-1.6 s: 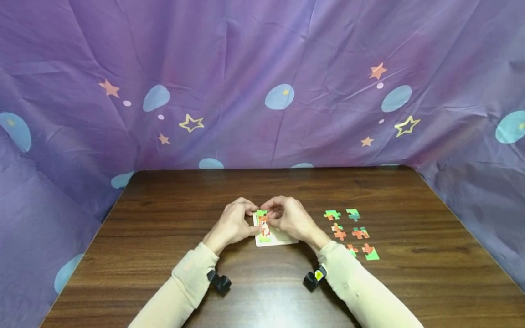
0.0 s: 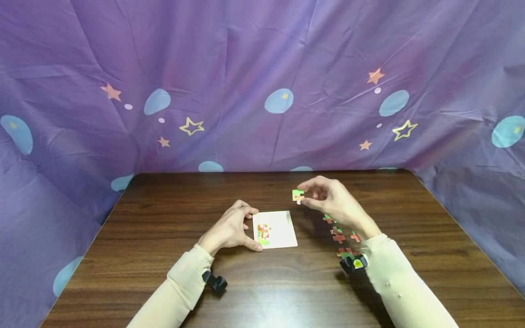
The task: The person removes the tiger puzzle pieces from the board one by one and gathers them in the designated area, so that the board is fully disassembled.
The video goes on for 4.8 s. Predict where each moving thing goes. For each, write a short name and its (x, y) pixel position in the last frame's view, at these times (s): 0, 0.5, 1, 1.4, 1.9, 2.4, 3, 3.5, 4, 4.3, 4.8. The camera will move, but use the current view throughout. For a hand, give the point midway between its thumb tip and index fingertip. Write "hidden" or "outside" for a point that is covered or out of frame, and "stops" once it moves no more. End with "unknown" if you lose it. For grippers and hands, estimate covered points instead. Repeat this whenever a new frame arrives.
green and orange corner puzzle piece: (298, 196) (311, 208) (308, 217) stops
right hand: (306, 195) (318, 206) (316, 215) (318, 216) (318, 218) (321, 194) (296, 184) (277, 200) (271, 221) (272, 227) (273, 230)

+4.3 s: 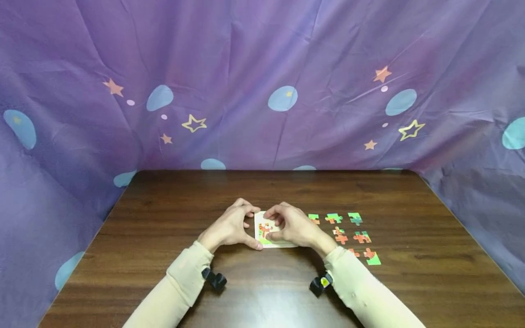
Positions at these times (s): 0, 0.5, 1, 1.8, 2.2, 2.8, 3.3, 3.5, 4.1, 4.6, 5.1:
orange and white edge puzzle piece: (265, 228) (265, 228) (266, 226) (268, 226) (268, 216) (301, 202) (325, 220) (324, 226) (321, 236) stops
right hand: (274, 227) (275, 229) (274, 228) (275, 227) (278, 218) (310, 203) (332, 219) (332, 226) (328, 235) (328, 233) (324, 222)

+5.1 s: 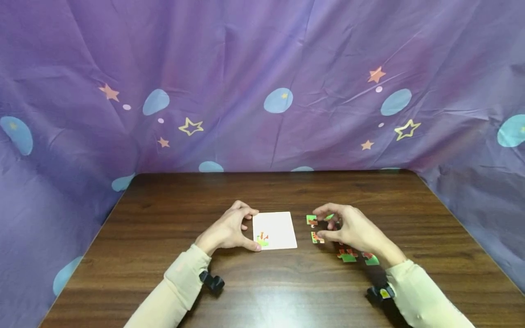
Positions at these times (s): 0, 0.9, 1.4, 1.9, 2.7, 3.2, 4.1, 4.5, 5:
green corner puzzle piece with tiger paws: (262, 241) (262, 241) (262, 241) (264, 240) (263, 240) (264, 240) (272, 227) (305, 211) (327, 218)
right hand: (321, 223) (272, 218) (269, 229) (271, 236) (272, 238) (271, 239) (281, 225) (312, 210) (332, 216)

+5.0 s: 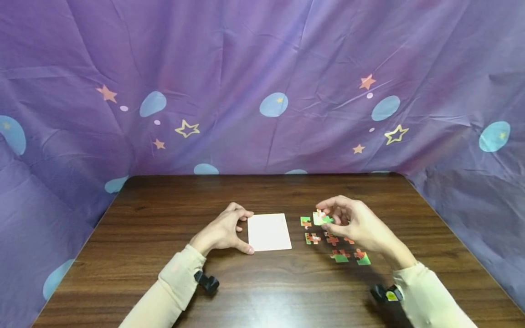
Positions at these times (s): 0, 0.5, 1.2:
green corner puzzle piece with tiger paws: (320, 219) (318, 245) (317, 257)
right hand: (325, 217) (323, 243) (323, 254)

